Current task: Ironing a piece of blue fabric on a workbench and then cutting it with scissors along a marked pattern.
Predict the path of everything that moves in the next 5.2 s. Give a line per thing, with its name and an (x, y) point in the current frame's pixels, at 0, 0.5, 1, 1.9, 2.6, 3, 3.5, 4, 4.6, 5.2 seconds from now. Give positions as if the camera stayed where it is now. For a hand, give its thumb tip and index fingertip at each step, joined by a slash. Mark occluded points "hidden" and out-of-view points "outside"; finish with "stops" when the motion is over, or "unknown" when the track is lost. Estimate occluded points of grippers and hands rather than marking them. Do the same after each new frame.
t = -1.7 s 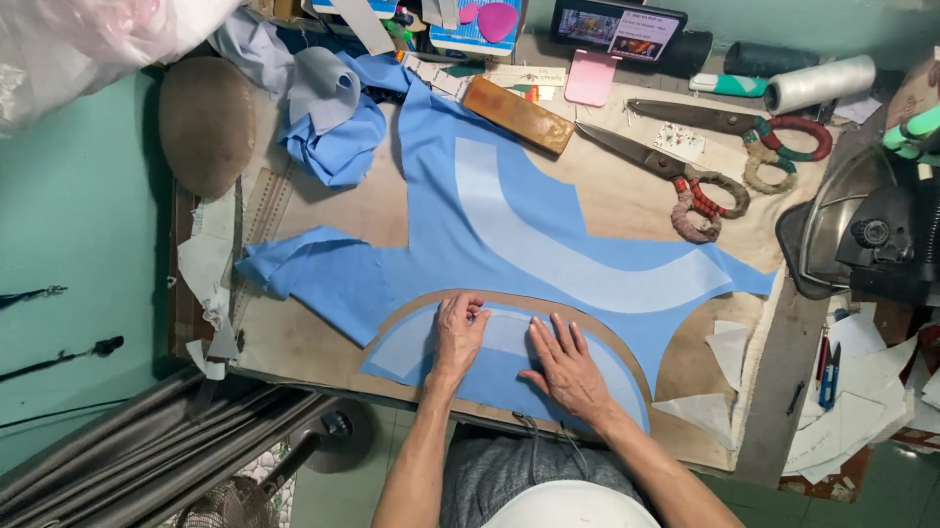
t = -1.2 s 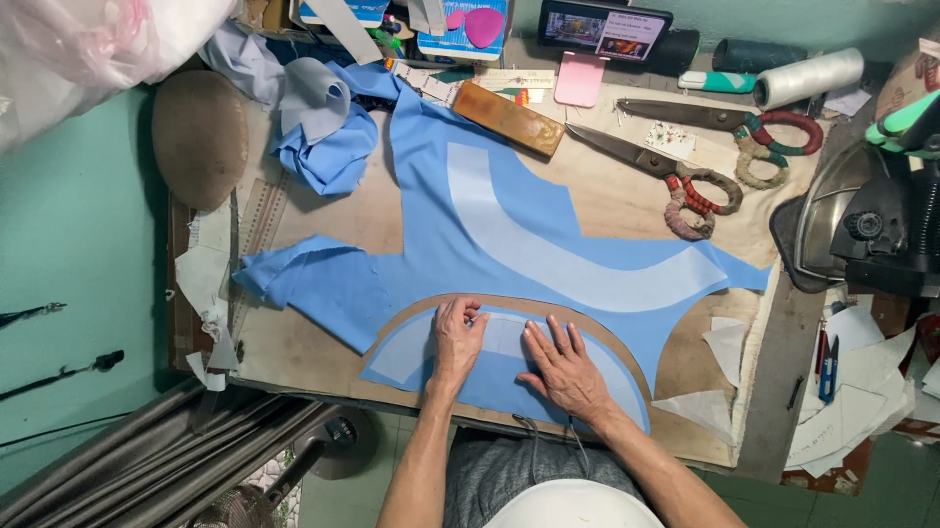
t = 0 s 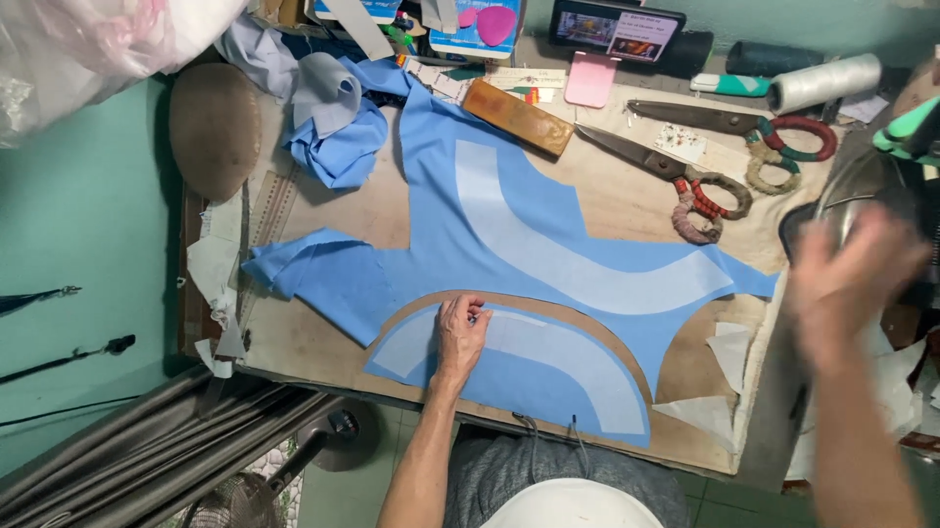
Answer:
steam iron: (867, 198) (869, 231) (875, 228) (875, 228) (875, 228) (875, 228) (875, 228) (876, 227) (778, 320) (586, 359)
right hand: (806, 229)/(835, 219) (899, 194)/(902, 206) (675, 318)/(672, 292) (519, 375)/(525, 332) (520, 374)/(528, 331) (520, 374)/(527, 330) (543, 365)/(558, 319) (909, 196)/(938, 195) (789, 297)/(808, 303) (583, 383)/(588, 361)

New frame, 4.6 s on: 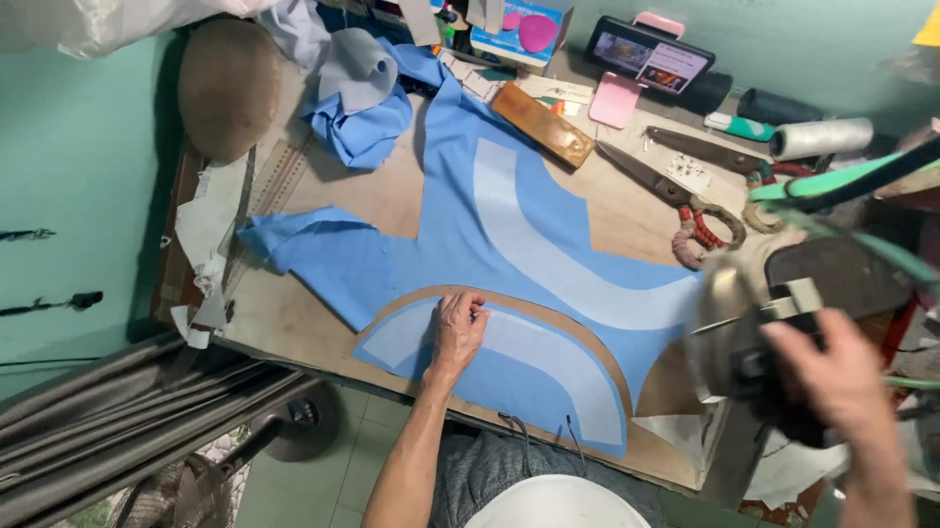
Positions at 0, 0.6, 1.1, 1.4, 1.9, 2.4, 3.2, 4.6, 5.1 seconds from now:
steam iron: (756, 349) (574, 367) (566, 362) (561, 358) (559, 358) (554, 355) (544, 351) (534, 345) (532, 344)
left hand: (486, 314)/(482, 307) (484, 313)/(481, 308) (486, 312)/(480, 306) (484, 312)/(480, 303) (484, 311)/(481, 303) (481, 309)/(476, 301) (476, 309)/(472, 298) stops
right hand: (772, 328)/(787, 336) (572, 390)/(579, 369) (559, 383)/(570, 370) (555, 381)/(563, 362) (553, 382)/(561, 363) (548, 381)/(557, 362) (534, 375)/(544, 358) (523, 373)/(532, 350) (520, 370)/(530, 351)

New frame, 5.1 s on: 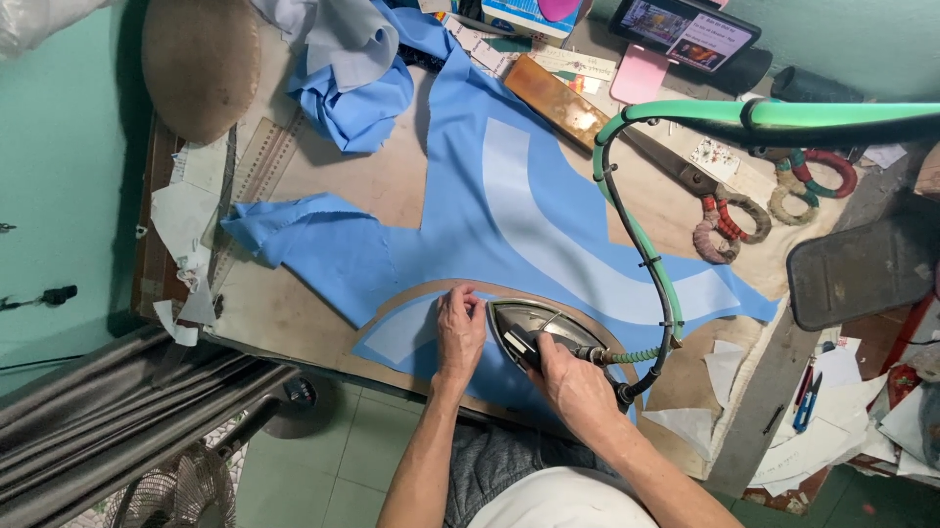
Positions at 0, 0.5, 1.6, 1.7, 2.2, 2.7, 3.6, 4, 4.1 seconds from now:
steam iron: (543, 342) (542, 341) (546, 356) (571, 376) (568, 364) (501, 323) (534, 339) (541, 340) (552, 345)
left hand: (480, 302)/(474, 291) (478, 300)/(468, 289) (433, 311)/(435, 299) (433, 311)/(434, 299) (451, 327)/(448, 315) (427, 337)/(423, 318) (423, 336)/(416, 316) stops
right hand: (533, 371)/(544, 352) (530, 371)/(540, 348) (531, 377)/(547, 355) (563, 403)/(580, 372) (557, 386)/(576, 367) (478, 348)/(495, 327) (519, 360)/(539, 340) (522, 359)/(544, 340) (544, 365)/(561, 347)

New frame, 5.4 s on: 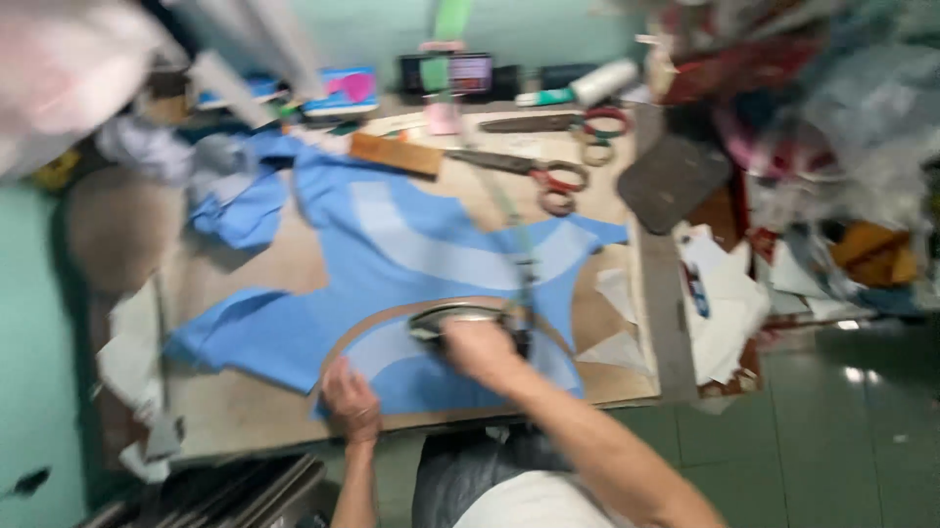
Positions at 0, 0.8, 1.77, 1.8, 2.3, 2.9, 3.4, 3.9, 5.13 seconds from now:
steam iron: (467, 327) (469, 342) (683, 189) stops
small semicircular blue fabric piece: (438, 367) (438, 367) (438, 367) (438, 367) (435, 370) (429, 367) (348, 395) stops
large scissors with red and pinkish wrapped handles: (523, 167) (523, 167) (523, 167) (523, 167) (523, 167) (523, 167) (523, 167) (530, 177) (616, 413)
left hand: (353, 373)/(346, 358) (359, 371)/(349, 357) (336, 381)/(331, 386) (336, 381)/(331, 387) (322, 391)/(302, 396) (332, 390)/(307, 389) (230, 423)/(211, 423) (584, 375)/(577, 375) (537, 403)/(542, 399)
right hand: (443, 345)/(456, 347) (458, 361)/(463, 345) (676, 162)/(697, 175) (674, 159)/(699, 172) (543, 348)/(541, 338) (514, 358)/(530, 352) (619, 268)/(617, 280) (561, 202)/(561, 194) (653, 434)/(646, 437)

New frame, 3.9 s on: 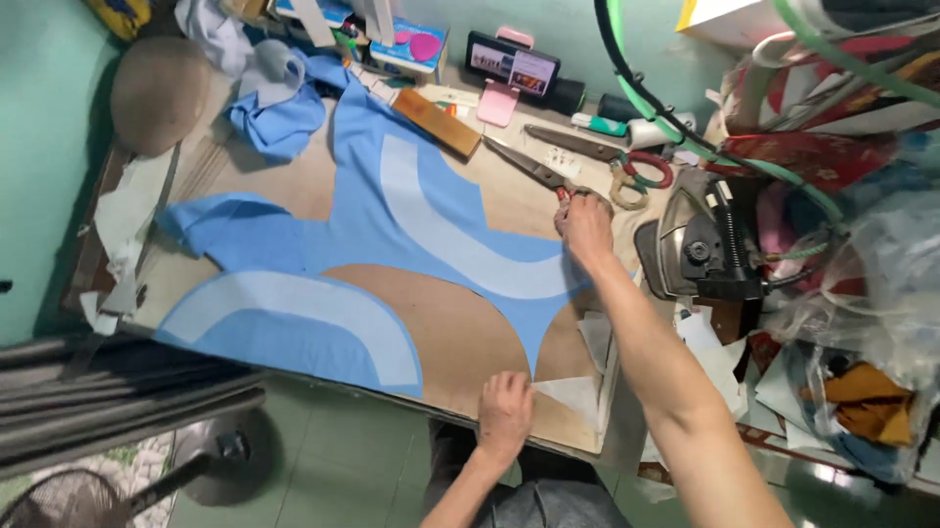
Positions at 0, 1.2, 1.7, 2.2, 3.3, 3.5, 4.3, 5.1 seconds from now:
large scissors with red and pinkish wrapped handles: (552, 180) (550, 437) (536, 445) (536, 444) (533, 439) (534, 437) (532, 427) (532, 415)
white triangular interfacing scrap: (573, 395) (573, 395) (573, 395) (573, 395) (573, 395) (573, 395) (573, 395) (482, 353)
left hand: (531, 387)/(525, 384) (476, 397)/(483, 396) (485, 391)/(493, 400) (480, 390)/(491, 402) (490, 394)/(496, 401) (490, 393)/(496, 401) (438, 360)/(434, 358) (433, 348)/(431, 347)
right hand: (575, 216)/(577, 208) (579, 472)/(572, 473) (547, 480)/(557, 488) (549, 480)/(554, 483) (546, 464)/(554, 479) (555, 462)/(558, 473) (558, 443)/(554, 449) (567, 425)/(566, 437)

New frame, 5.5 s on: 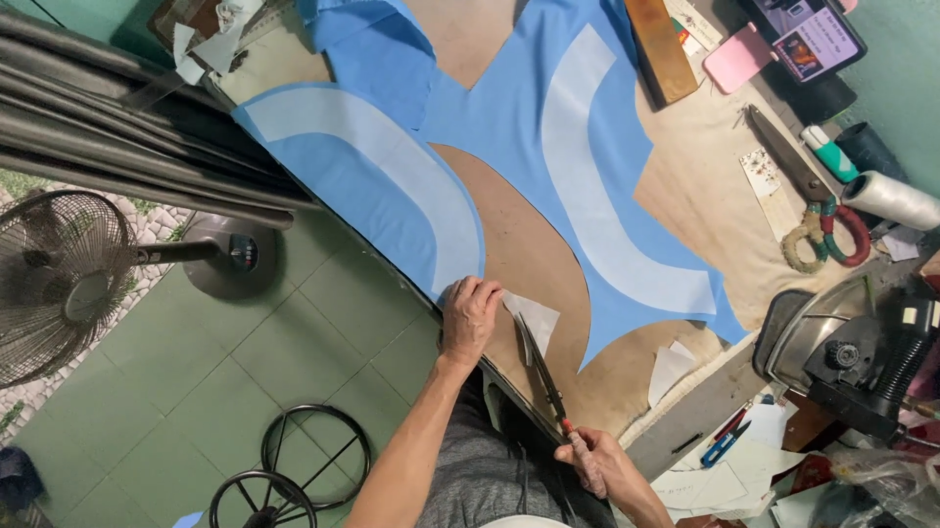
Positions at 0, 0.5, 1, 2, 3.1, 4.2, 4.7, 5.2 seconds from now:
large scissors with red and pinkish wrapped handles: (555, 402) (558, 404) (564, 401) (565, 382) (566, 373) (560, 367) (617, 417) (641, 466)
white triangular interfacing scrap: (533, 317) (533, 317) (536, 317) (537, 316) (538, 313) (539, 313) (541, 324) (675, 373)
left hand: (500, 292)/(497, 290) (507, 303)/(510, 302) (505, 305)/(511, 298) (503, 304)/(507, 290) (498, 292)/(495, 287) (495, 292)/(492, 291) (543, 313)/(541, 302) (685, 374)/(682, 374)
right hand: (570, 432)/(564, 438) (577, 429)/(577, 451) (579, 419)/(572, 450) (586, 404)/(574, 422) (592, 400)/(577, 390) (576, 403)/(566, 399) (621, 459)/(608, 449) (635, 503)/(614, 495)

